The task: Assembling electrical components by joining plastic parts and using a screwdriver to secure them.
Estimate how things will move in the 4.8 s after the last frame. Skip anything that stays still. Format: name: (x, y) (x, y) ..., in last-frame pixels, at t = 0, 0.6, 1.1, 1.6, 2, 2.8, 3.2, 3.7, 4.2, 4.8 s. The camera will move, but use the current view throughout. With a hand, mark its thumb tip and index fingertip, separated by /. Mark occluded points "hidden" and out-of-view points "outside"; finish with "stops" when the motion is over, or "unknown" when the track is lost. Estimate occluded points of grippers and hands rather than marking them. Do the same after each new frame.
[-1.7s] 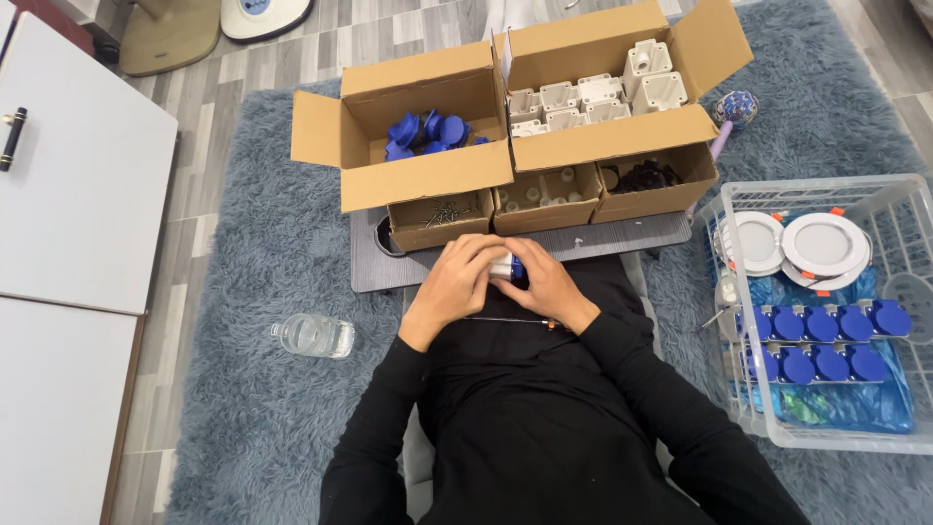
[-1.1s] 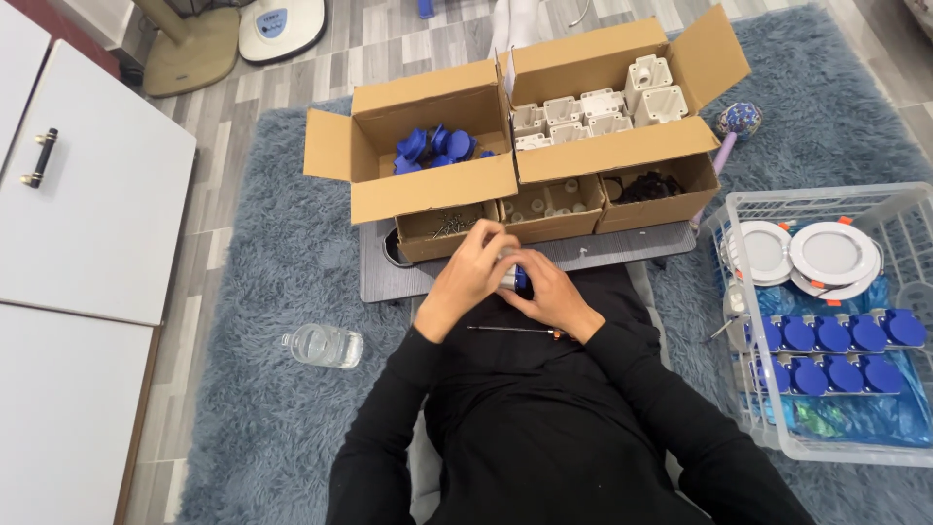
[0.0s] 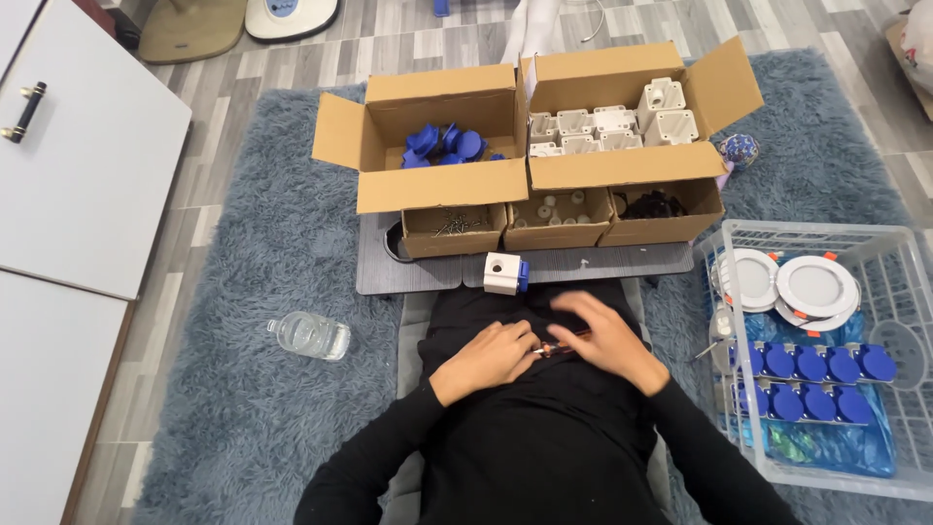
orange-handled screwdriver: (548, 350) (571, 341) (603, 312) (604, 302) stops
left hand: (535, 357)/(531, 351) (535, 344)/(532, 340) (515, 294)/(518, 267) (521, 290)/(521, 262) (522, 289)/(517, 264) (520, 287)/(515, 264) (520, 287)/(515, 264) (521, 287)/(515, 264) (520, 286)/(515, 263) (514, 291)/(514, 265)
right hand: (553, 333)/(551, 303) (593, 351)/(589, 333) (653, 311)/(645, 304) (655, 305)/(649, 297) (651, 300)/(644, 294) (632, 311)/(634, 299) (640, 305)/(641, 288) stops

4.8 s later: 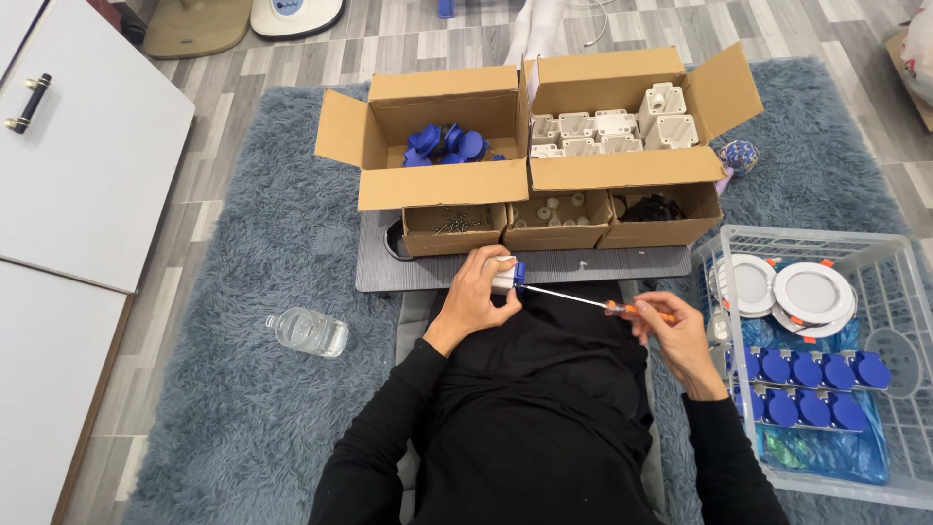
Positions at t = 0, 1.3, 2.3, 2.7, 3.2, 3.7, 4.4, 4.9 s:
orange-handled screwdriver: (601, 305) (601, 303) (602, 302) (602, 304) (602, 305) (602, 305) (610, 301) (620, 296)
left hand: (512, 292)/(513, 266) (514, 289)/(515, 265) (515, 290)/(515, 266) (515, 290)/(515, 266) (515, 290)/(515, 266) (517, 290)/(515, 266) (519, 287)/(515, 264) (500, 259)/(504, 258)
right hand: (638, 303)/(635, 295) (635, 311)/(637, 292) (639, 307)/(636, 294) (643, 300)/(634, 295) (645, 297)/(634, 294) (646, 296)/(631, 295) (645, 313)/(648, 301) (657, 312)/(659, 298)

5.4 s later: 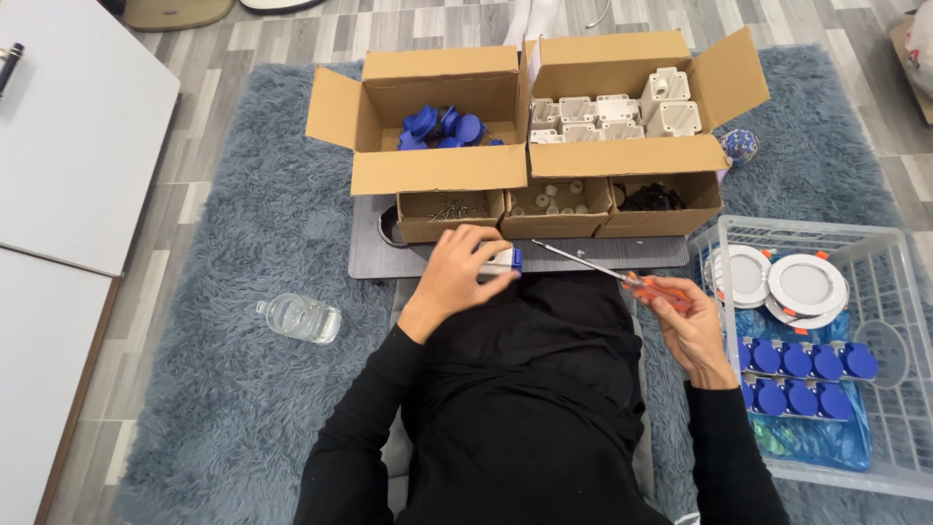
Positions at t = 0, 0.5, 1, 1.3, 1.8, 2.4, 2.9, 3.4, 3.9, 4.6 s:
orange-handled screwdriver: (617, 274) (610, 282) (604, 285) stops
left hand: (510, 270)/(506, 244) (509, 284)/(516, 255) (517, 290)/(512, 271) (515, 278)/(510, 273) (516, 275)/(508, 274) (516, 271)/(509, 272) (516, 271)/(516, 260) stops
right hand: (658, 298)/(660, 279) (670, 285)/(659, 276) (660, 283)/(650, 276) (653, 284)/(645, 278) (653, 284)/(644, 278) (641, 288)/(634, 281) (643, 282)/(625, 287) (640, 280)/(623, 280) (641, 283)/(624, 282) (632, 292)/(633, 279)

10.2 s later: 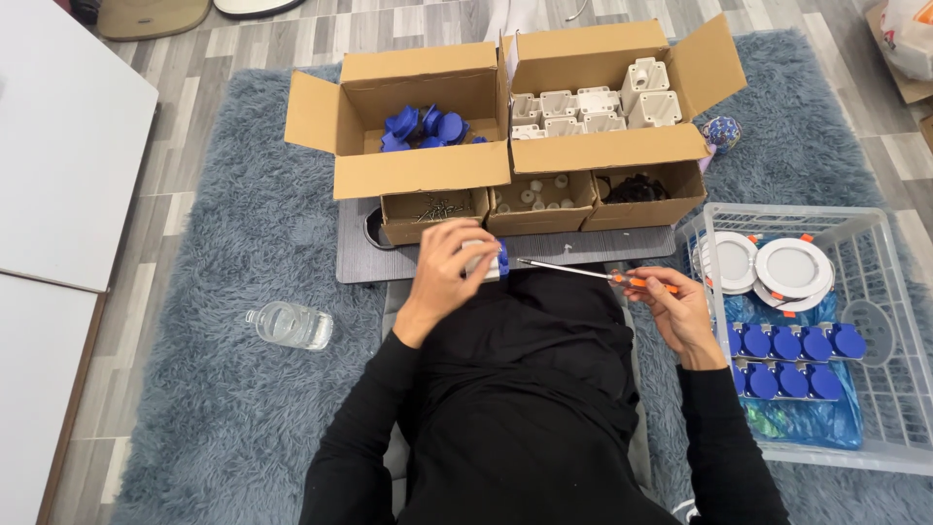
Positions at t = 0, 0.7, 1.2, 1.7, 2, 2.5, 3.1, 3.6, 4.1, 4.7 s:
orange-handled screwdriver: (604, 276) (603, 268) (600, 271) (596, 280) (594, 280) (591, 281) (587, 286) (583, 284) (583, 285) (594, 280)
left hand: (494, 250)/(498, 247) (505, 272)/(497, 231) (504, 276)/(506, 239) (506, 272)/(503, 265) (505, 274)/(503, 266) (504, 273)/(504, 265) (498, 272)/(504, 265) (494, 275)/(501, 266) (493, 274)/(499, 266) (503, 260)/(508, 254)
right hand: (652, 280)/(639, 272) (647, 282)/(641, 265) (657, 270)/(647, 262) (651, 273)/(641, 268) (649, 275)/(638, 269) (636, 281)/(628, 273) (634, 276)/(616, 274) (627, 278)/(613, 273) (620, 287)/(617, 277) (636, 286)/(631, 279)

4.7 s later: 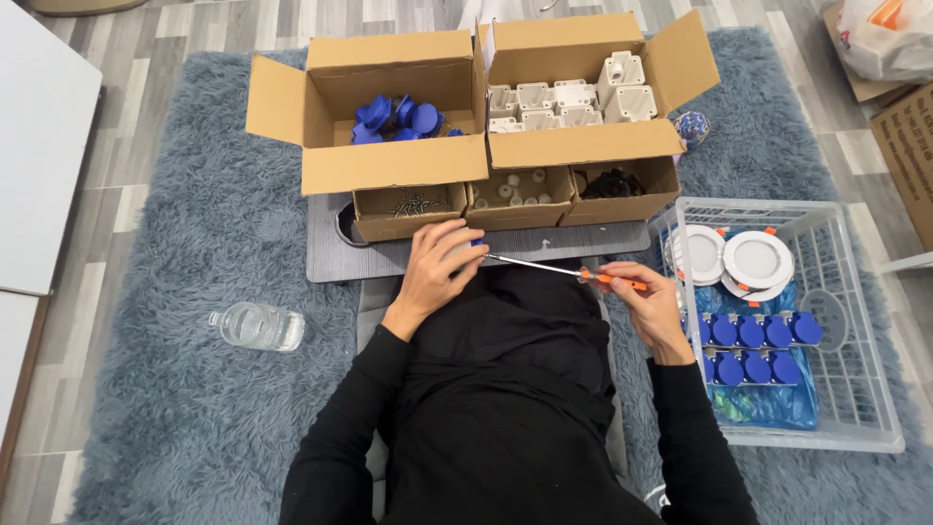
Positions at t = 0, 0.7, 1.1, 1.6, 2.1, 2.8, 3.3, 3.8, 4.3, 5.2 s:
left hand: (483, 255)/(488, 248) (427, 203)/(423, 204) (482, 262)/(475, 225) (473, 272)/(477, 237) (483, 273)/(477, 253) (478, 267)/(476, 253) (479, 265)/(477, 252) (480, 265)/(479, 254) (478, 265)/(479, 256) (472, 271)/(474, 261)
right hand: (614, 278)/(609, 271) (625, 274)/(616, 266) (622, 274)/(615, 260) (623, 269)/(614, 257) (614, 269)/(605, 261) (614, 266)/(605, 261) (612, 258)/(599, 258) (595, 276)/(595, 261) (595, 269)/(593, 260) (590, 261)/(583, 259)

